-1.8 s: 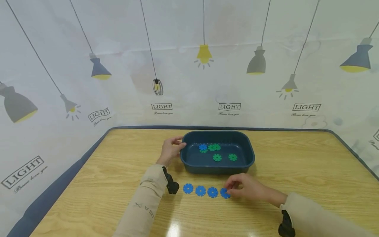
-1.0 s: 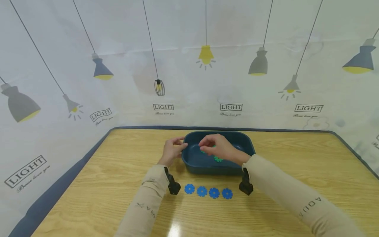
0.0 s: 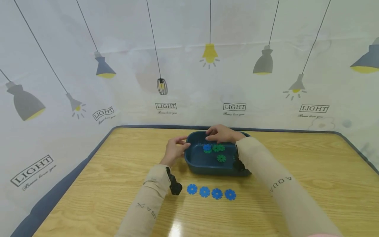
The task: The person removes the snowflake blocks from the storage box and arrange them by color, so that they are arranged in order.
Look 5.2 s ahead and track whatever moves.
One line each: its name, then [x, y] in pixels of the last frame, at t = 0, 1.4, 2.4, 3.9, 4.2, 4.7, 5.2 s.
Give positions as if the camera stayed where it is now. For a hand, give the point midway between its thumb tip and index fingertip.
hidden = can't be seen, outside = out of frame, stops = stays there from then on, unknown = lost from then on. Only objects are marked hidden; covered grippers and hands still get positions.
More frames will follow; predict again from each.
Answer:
blue snowflake block: [207, 147] [207, 151] [203, 154] [217, 144] [228, 156] [242, 183] [246, 195]
right hand: [206, 136] [206, 148] [203, 151] [217, 142] [227, 152] [240, 177] [241, 188]

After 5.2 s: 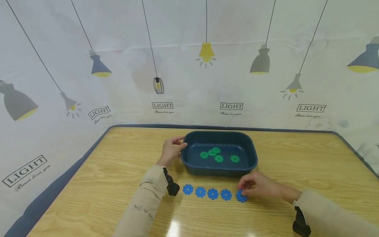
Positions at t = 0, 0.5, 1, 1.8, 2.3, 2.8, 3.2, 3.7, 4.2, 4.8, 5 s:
green snowflake block: [235, 159] [235, 159] [235, 159] [235, 159] [235, 159] [235, 159] [235, 160] [224, 161] stops
right hand: [237, 188] [236, 188] [237, 187] [235, 157] [227, 151] [224, 150] [224, 152] [222, 154] [220, 157] stops

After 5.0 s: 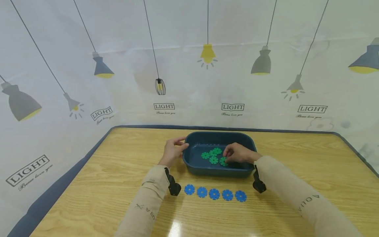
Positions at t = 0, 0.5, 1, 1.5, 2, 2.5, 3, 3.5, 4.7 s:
green snowflake block: [224, 161] [225, 156] [216, 177] [197, 203] [187, 203] stops
right hand: [224, 157] [225, 152] [216, 172] [197, 194] [188, 194] [188, 194] [193, 188] [208, 162] [212, 157]

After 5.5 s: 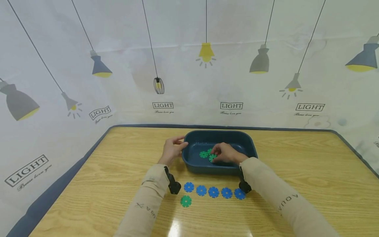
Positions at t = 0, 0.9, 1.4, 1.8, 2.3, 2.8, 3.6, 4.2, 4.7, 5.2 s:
green snowflake block: [213, 158] [213, 157] [208, 184] [203, 201] [201, 205] stops
right hand: [211, 156] [212, 153] [206, 178] [200, 194] [199, 198] [199, 197] [207, 161] [213, 142] [216, 145] [216, 147]

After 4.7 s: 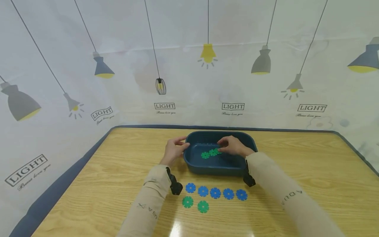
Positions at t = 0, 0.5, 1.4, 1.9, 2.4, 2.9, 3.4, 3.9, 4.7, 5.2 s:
green snowflake block: [218, 151] [218, 151] [220, 153] [221, 152] [218, 152] [219, 168] [220, 196] [217, 204] [218, 207] [218, 207]
right hand: [217, 146] [217, 148] [219, 150] [220, 149] [217, 149] [219, 163] [217, 190] [215, 198] [217, 201] [215, 176]

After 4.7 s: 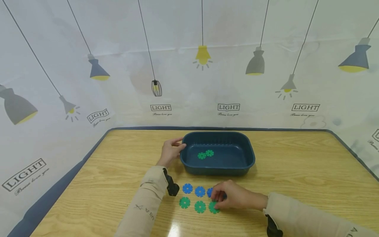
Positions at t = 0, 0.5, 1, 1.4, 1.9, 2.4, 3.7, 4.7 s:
green snowflake block: [210, 153] [210, 153] [210, 153] [210, 153] [209, 153] [209, 153] [214, 156] [222, 155]
right hand: [213, 201] [211, 176] [210, 150] [209, 146] [208, 147] [207, 151] [215, 154] [221, 151]

